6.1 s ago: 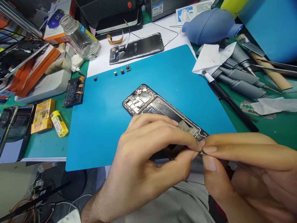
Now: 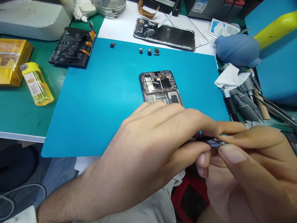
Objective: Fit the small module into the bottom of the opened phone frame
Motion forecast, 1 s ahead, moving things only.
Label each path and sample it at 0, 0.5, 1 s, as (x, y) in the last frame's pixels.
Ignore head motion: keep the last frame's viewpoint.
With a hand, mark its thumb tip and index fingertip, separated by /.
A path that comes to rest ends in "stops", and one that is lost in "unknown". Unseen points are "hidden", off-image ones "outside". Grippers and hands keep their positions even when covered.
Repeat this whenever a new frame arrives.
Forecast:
left hand: (210, 140)/(211, 137) (196, 133)/(201, 144) (194, 138)/(198, 147)

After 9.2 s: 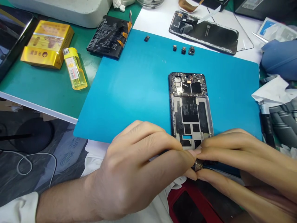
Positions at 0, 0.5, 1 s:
small dark phone circuit module: (199, 165) (193, 162) (194, 159)
left hand: (190, 154)/(190, 168) (188, 159)/(178, 152) (178, 150)/(172, 141)

